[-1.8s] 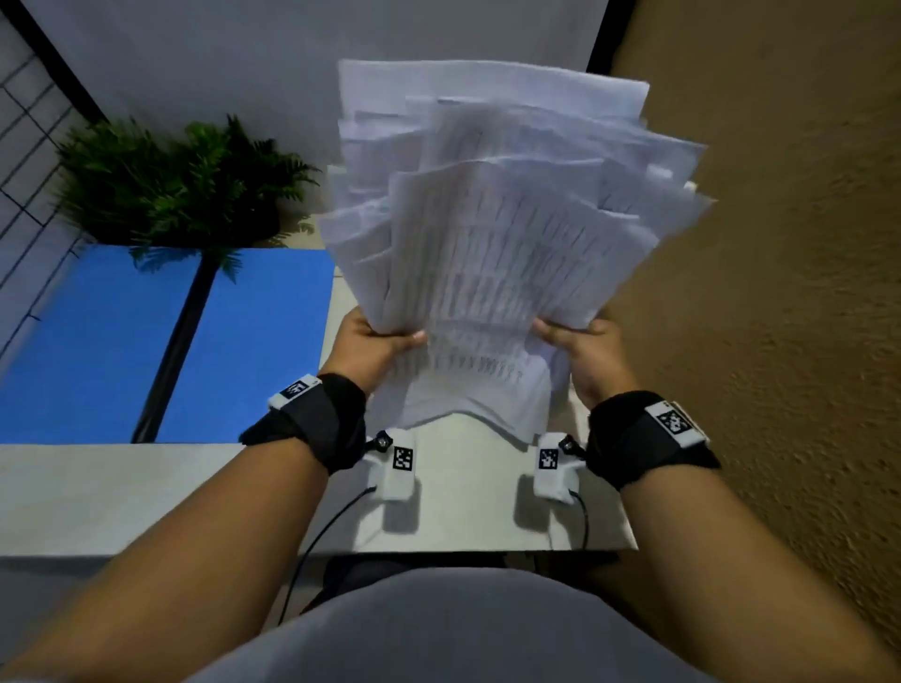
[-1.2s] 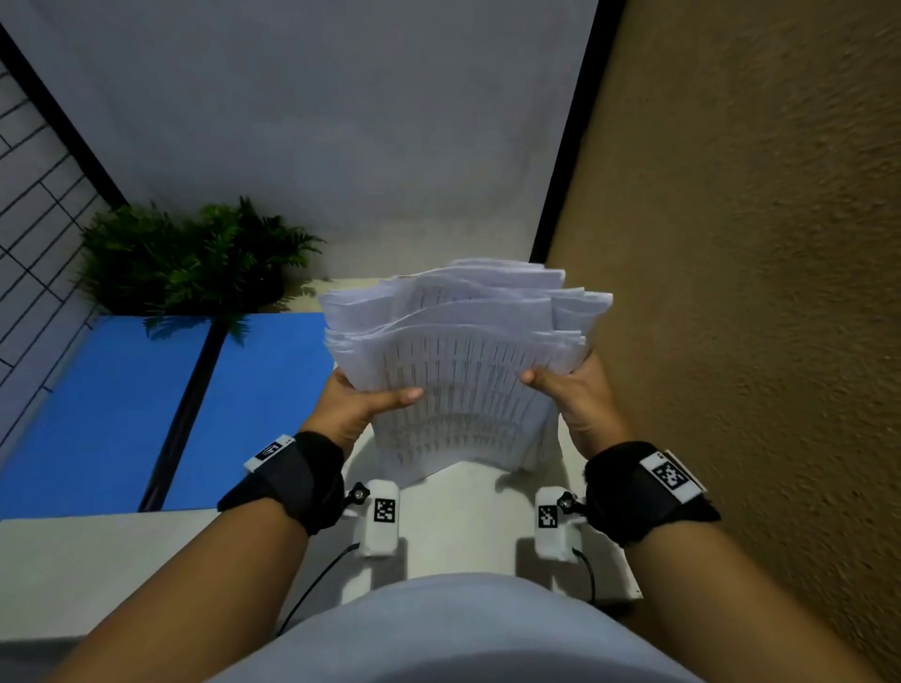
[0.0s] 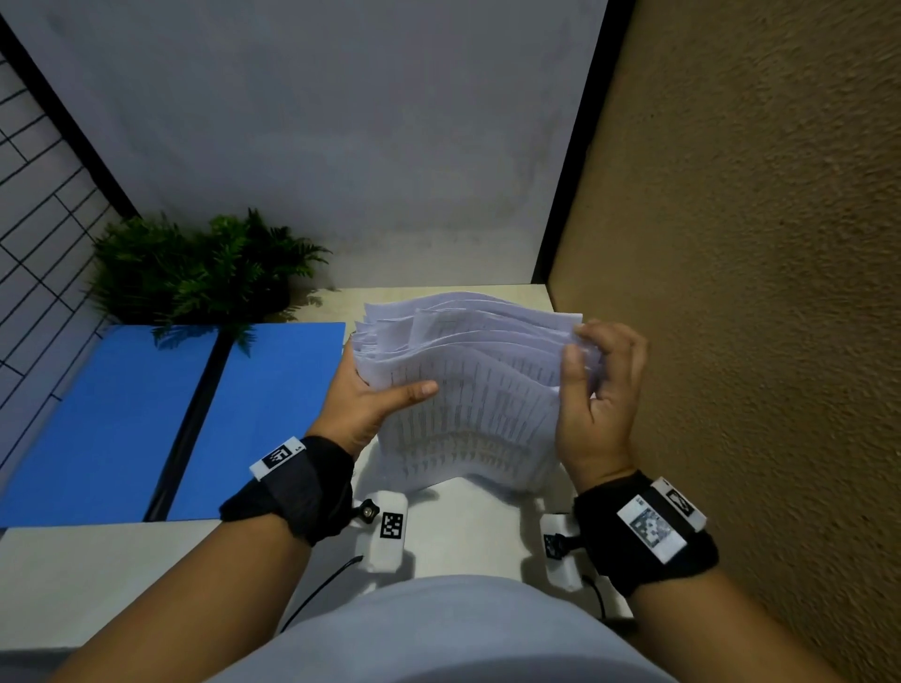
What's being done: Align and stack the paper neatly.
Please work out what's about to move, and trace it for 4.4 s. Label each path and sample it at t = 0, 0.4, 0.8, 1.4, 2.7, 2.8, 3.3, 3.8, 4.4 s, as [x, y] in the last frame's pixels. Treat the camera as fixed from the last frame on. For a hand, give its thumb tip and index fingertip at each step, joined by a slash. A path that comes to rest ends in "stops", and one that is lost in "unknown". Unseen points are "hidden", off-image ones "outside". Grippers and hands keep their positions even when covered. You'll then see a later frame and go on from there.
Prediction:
stack of printed white papers: [472, 390] [461, 394] [480, 382] [465, 400] [451, 391] [449, 384] stops
left hand: [438, 383]/[399, 333] [442, 391]/[406, 339] [428, 398]/[416, 353] [424, 392]/[412, 351] [410, 333]/[360, 274] [417, 343]/[347, 275] [415, 351]/[372, 304] [401, 346]/[372, 334] [432, 378]/[405, 335]
right hand: [576, 347]/[575, 332] [500, 341]/[501, 315] [408, 383]/[386, 343] [508, 393]/[533, 337] [511, 350]/[523, 325] [502, 354]/[518, 323] [508, 345]/[531, 319] [508, 345]/[533, 321] [499, 354]/[522, 320]

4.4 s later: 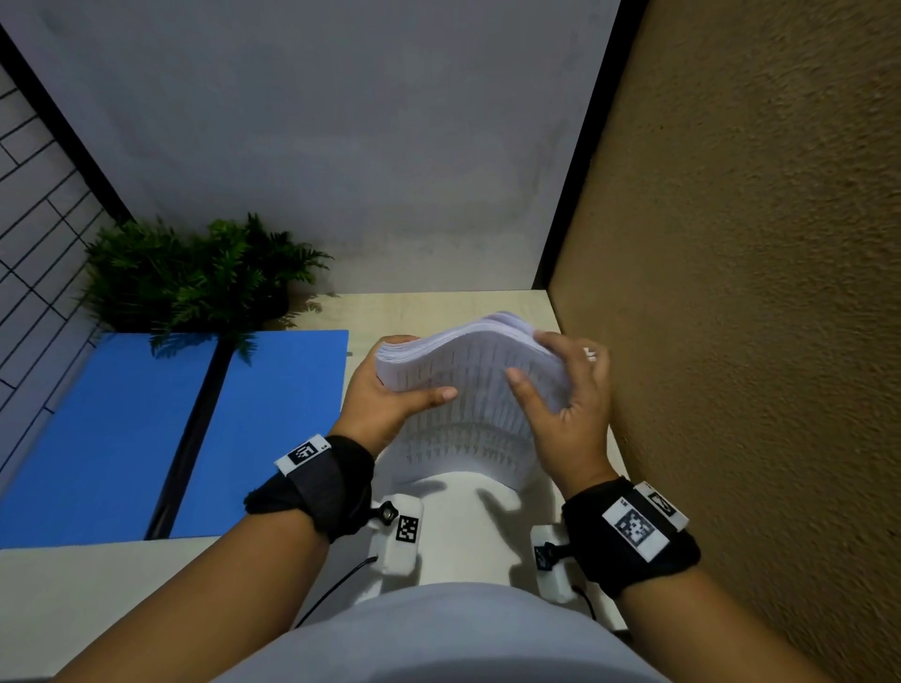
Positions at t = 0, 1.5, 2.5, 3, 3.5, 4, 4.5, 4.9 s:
stack of printed white papers: [472, 396] [470, 391] [461, 392] [465, 390] [464, 379] [475, 382] [469, 398] [462, 399]
left hand: [453, 392]/[421, 347] [445, 394]/[397, 336] [371, 325]/[388, 310] [441, 355]/[386, 303] [455, 383]/[387, 311] [443, 381]/[427, 349] [441, 387]/[404, 346] [442, 400]/[410, 365]
right hand: [524, 369]/[544, 334] [512, 367]/[550, 332] [516, 355]/[541, 326] [522, 343]/[532, 330] [512, 347]/[535, 326] [509, 360]/[573, 312] [502, 385]/[531, 346] [489, 404]/[517, 367]

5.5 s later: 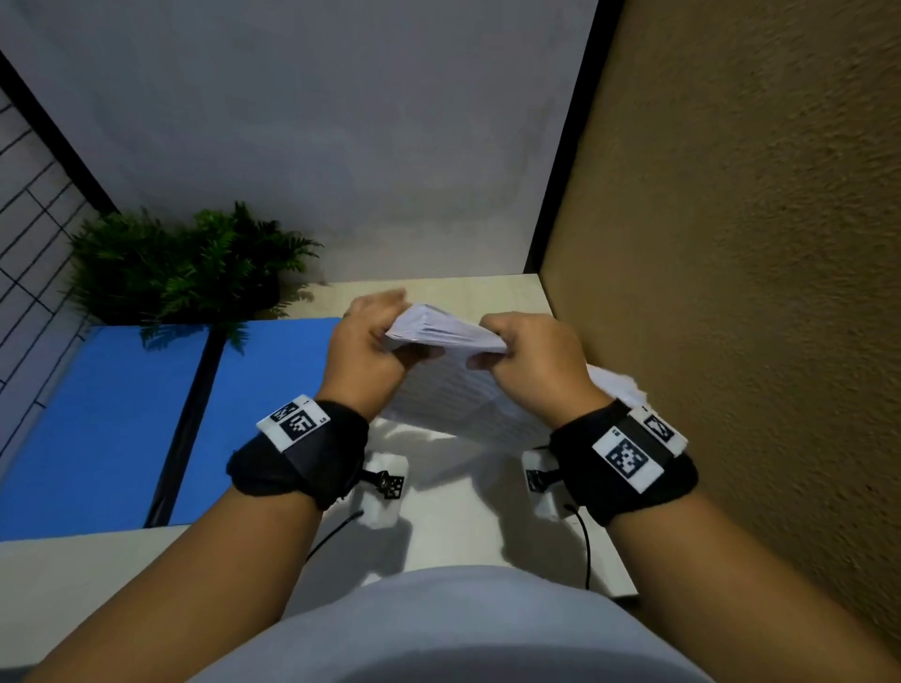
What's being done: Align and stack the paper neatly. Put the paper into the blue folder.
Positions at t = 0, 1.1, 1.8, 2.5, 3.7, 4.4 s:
stack of printed white papers: [472, 380] [472, 405] [467, 406] [469, 390] [428, 396] [326, 377]
left hand: [434, 344]/[428, 308] [397, 394]/[366, 371] [385, 427]/[369, 394] [381, 398]/[374, 376] [333, 396]/[320, 387] [179, 509]/[169, 511]
right hand: [469, 347]/[479, 346] [554, 404]/[568, 362] [545, 407]/[552, 364] [548, 400]/[559, 381] [459, 374]/[459, 371] [343, 379]/[357, 359]

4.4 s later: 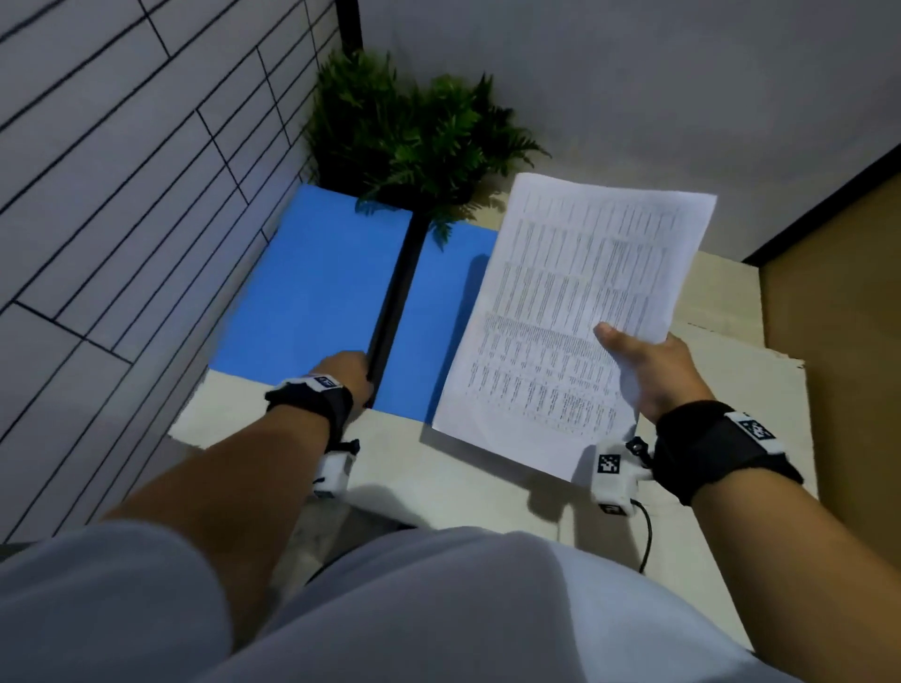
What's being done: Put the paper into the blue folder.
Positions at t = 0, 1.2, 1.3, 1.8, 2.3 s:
stack of printed white papers: [570, 321] [478, 363] [479, 365] [547, 392] hidden
blue folder with black spine: [394, 306] [400, 353] [399, 350] [488, 367] [459, 372]
left hand: [368, 381]/[357, 377] [256, 369]/[242, 345] [271, 359]/[259, 331] [451, 369]/[443, 358] [403, 381]/[382, 371]
right hand: [599, 335]/[605, 313] [507, 364]/[519, 359] [509, 364]/[522, 361] [561, 334]/[546, 360] [520, 352]/[521, 367]

